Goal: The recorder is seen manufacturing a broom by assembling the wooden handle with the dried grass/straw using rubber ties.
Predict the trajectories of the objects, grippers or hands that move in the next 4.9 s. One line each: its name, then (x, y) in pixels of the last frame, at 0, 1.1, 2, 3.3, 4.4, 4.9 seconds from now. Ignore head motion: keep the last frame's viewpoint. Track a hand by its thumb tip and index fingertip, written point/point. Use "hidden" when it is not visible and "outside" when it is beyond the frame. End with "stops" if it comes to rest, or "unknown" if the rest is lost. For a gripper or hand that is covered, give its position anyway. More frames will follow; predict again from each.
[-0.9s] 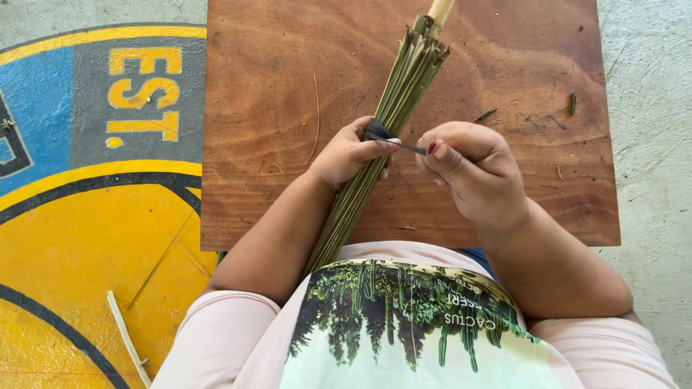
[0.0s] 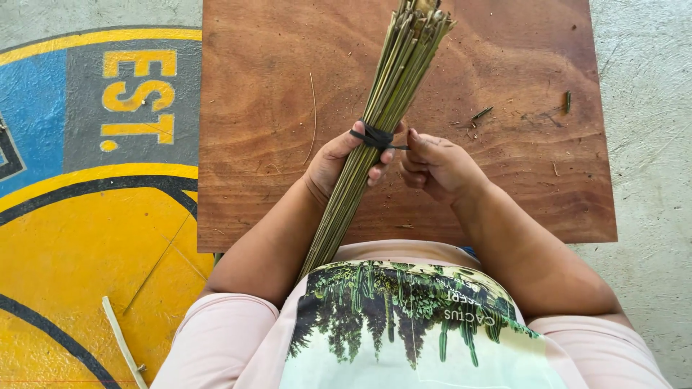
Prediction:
straw broom with wooden handle: (378, 121) (377, 122) (382, 127) (390, 129) (404, 136) (405, 127)
black rubber tie: (375, 136) (372, 137) (376, 141) (382, 148) (381, 165) (382, 163)
loose bundle of green straw: hidden (500, 146) (455, 143) (490, 118) (503, 89) (503, 89)
left hand: (351, 122)/(395, 127) (352, 126)/(393, 124) (362, 131)/(399, 130) (369, 137)/(404, 140) (386, 167)/(395, 157) (395, 169)/(397, 159)
right hand: (417, 127)/(423, 153) (496, 198)/(544, 113) (481, 205)/(475, 174) (464, 46)/(466, 5) (354, 142)/(363, 141) (356, 142)/(350, 142)

